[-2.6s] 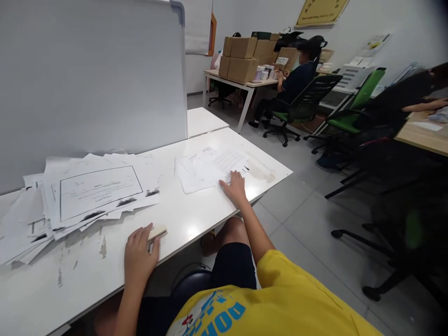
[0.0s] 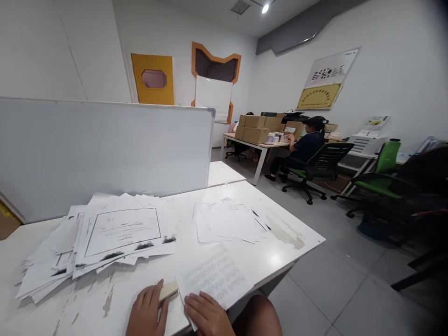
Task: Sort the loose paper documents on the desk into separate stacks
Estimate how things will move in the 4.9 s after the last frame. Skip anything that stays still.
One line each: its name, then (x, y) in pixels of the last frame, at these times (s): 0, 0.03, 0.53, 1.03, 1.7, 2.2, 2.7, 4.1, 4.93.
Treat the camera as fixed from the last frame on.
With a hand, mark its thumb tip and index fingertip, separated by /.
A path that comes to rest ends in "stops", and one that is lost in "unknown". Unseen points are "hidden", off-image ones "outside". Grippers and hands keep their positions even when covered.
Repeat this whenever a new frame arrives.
cream stapler: (164, 293) (164, 293) (165, 293) hidden hidden (162, 291) (162, 291) (175, 291) (175, 291)
sheet with dense printed text: (214, 278) (213, 278) (211, 276) (206, 275) (216, 276) (243, 288) (150, 220) (160, 224) (160, 224)
blank white sheet: (230, 221) (230, 221) (230, 221) (230, 221) (230, 221) (230, 221) (234, 218) (211, 287) (207, 287)
left hand: (166, 299)/(165, 282) (166, 299)/(165, 282) (165, 299)/(165, 283) (172, 305)/(180, 280) (176, 307)/(186, 281) (193, 286)/(201, 278) (130, 240)/(135, 226) (174, 301)/(180, 277) (176, 300)/(182, 280)
right hand: (192, 325)/(182, 309) (192, 325)/(182, 309) (192, 326)/(179, 306) (184, 334)/(173, 314) (194, 325)/(182, 313) (225, 334)/(210, 309) (233, 233)/(240, 223) (202, 331)/(203, 285) (204, 334)/(199, 288)

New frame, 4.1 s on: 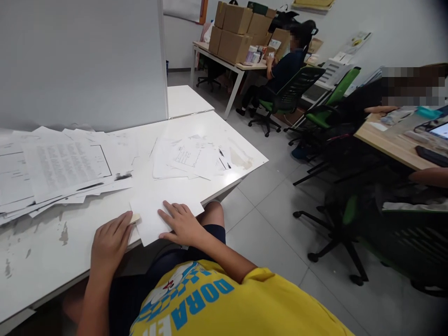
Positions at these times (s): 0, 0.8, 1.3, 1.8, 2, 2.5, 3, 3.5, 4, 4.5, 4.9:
cream stapler: (132, 220) (132, 220) (132, 221) (121, 229) (121, 229) (121, 229) (129, 226) (136, 223) stops
blank white sheet: (165, 211) (161, 212) (170, 205) (145, 197) (27, 169) (44, 181) stops
sheet with printed table: (193, 156) (193, 156) (193, 156) (193, 156) (193, 156) (191, 164) (165, 208) (169, 207) (167, 208) (165, 207) (163, 210)
left hand: (130, 228)/(133, 211) (132, 227)/(137, 212) (128, 228)/(130, 209) (109, 193)/(116, 185) (37, 178)/(32, 181) (47, 200)/outside (133, 234)/(134, 216) (131, 230)/(134, 215) (132, 230)/(133, 214) (136, 230)/(136, 212) (137, 229)/(137, 213)
right hand: (158, 239)/(158, 211) (161, 239)/(155, 213) (186, 215)/(172, 202) (185, 212)/(178, 196) (198, 185)/(199, 170) (203, 179)/(200, 180) (191, 221)/(185, 221) (167, 231)/(160, 213) (175, 226)/(164, 217) (173, 229)/(158, 218) (177, 228)/(159, 222)

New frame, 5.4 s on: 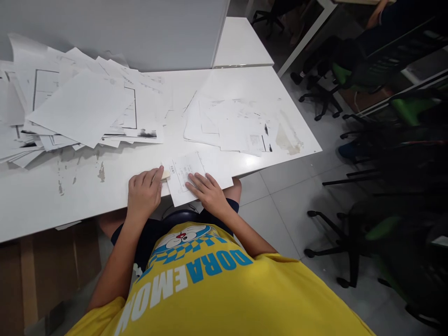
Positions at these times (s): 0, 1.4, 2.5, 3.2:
sheet with printed table: (195, 173) (64, 96) stops
sheet with black ink smudges: (244, 128) (244, 128) (191, 170) (192, 168)
left hand: (160, 185)/(164, 166) (159, 183)/(158, 166) stops
right hand: (200, 192)/(184, 184) (167, 132)/(169, 106) (182, 196)/(173, 180) (177, 194)/(169, 177)

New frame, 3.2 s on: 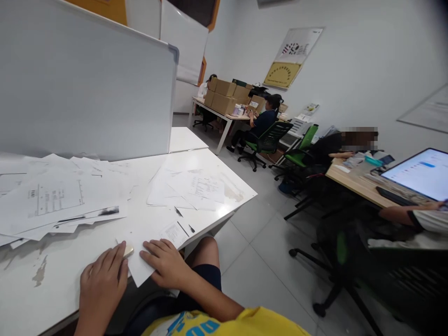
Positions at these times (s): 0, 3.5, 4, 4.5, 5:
cream stapler: (127, 251) (112, 267) stops
sheet with black ink smudges: (161, 237) (119, 187) stops
left hand: (124, 263)/(126, 242) (79, 222)/(68, 206) (80, 222)/(74, 207) (82, 222)/(80, 211) (85, 220)/(84, 213)
right hand: (148, 275)/(139, 254) (152, 271)/(148, 248) (153, 267)/(147, 248) (152, 265)/(145, 250) (168, 235)/(165, 225)

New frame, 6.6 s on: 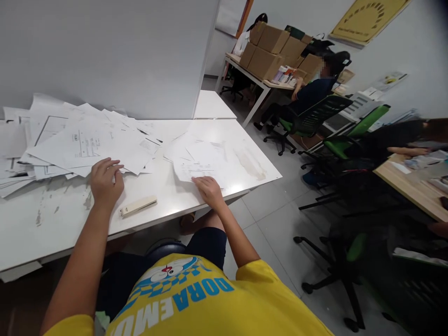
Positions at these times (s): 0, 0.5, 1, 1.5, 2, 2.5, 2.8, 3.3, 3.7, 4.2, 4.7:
printed form sheet: (196, 164) (179, 188) (175, 193) (183, 189) (185, 192) (181, 192) (180, 192) (192, 187) (186, 181) (183, 188) (183, 190)
left hand: (118, 168)/(124, 166) (157, 193)/(160, 183) (161, 186)/(160, 176) (169, 180)/(167, 168) (170, 177)/(168, 164) (170, 179)/(167, 171) (169, 179)/(165, 172) (166, 177)/(165, 173) (164, 173)/(158, 163) (166, 179)/(166, 175) (166, 180)/(165, 175)
right hand: (198, 184)/(189, 179) (181, 213)/(172, 209) (188, 210)/(179, 200) (211, 197)/(206, 185) (191, 206)/(191, 191) (195, 205)/(191, 196) (195, 206)/(190, 196) (206, 199)/(202, 192) (199, 199)/(195, 192) stops

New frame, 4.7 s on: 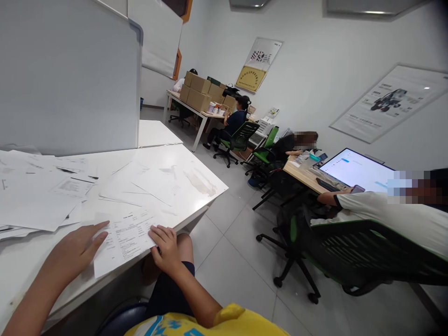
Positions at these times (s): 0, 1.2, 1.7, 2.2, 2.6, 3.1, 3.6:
cream stapler: (31, 299) (31, 299) (31, 299) (56, 275) (71, 260) (71, 261) (71, 264)
printed form sheet: (126, 240) outside (12, 205) stops
blank white sheet with folded corner: (147, 185) (147, 185) (162, 188) (104, 233) (112, 233) stops
left hand: (105, 233)/(107, 224) outside (14, 247)/outside (84, 266)/(81, 270) (80, 264)/(81, 267) (81, 264)/(80, 267) (82, 264)/(83, 253)
right hand: (152, 245)/(147, 232) (163, 209)/(170, 197) (170, 210)/(165, 210) (157, 236)/(149, 234) (160, 239)/(155, 237) stops

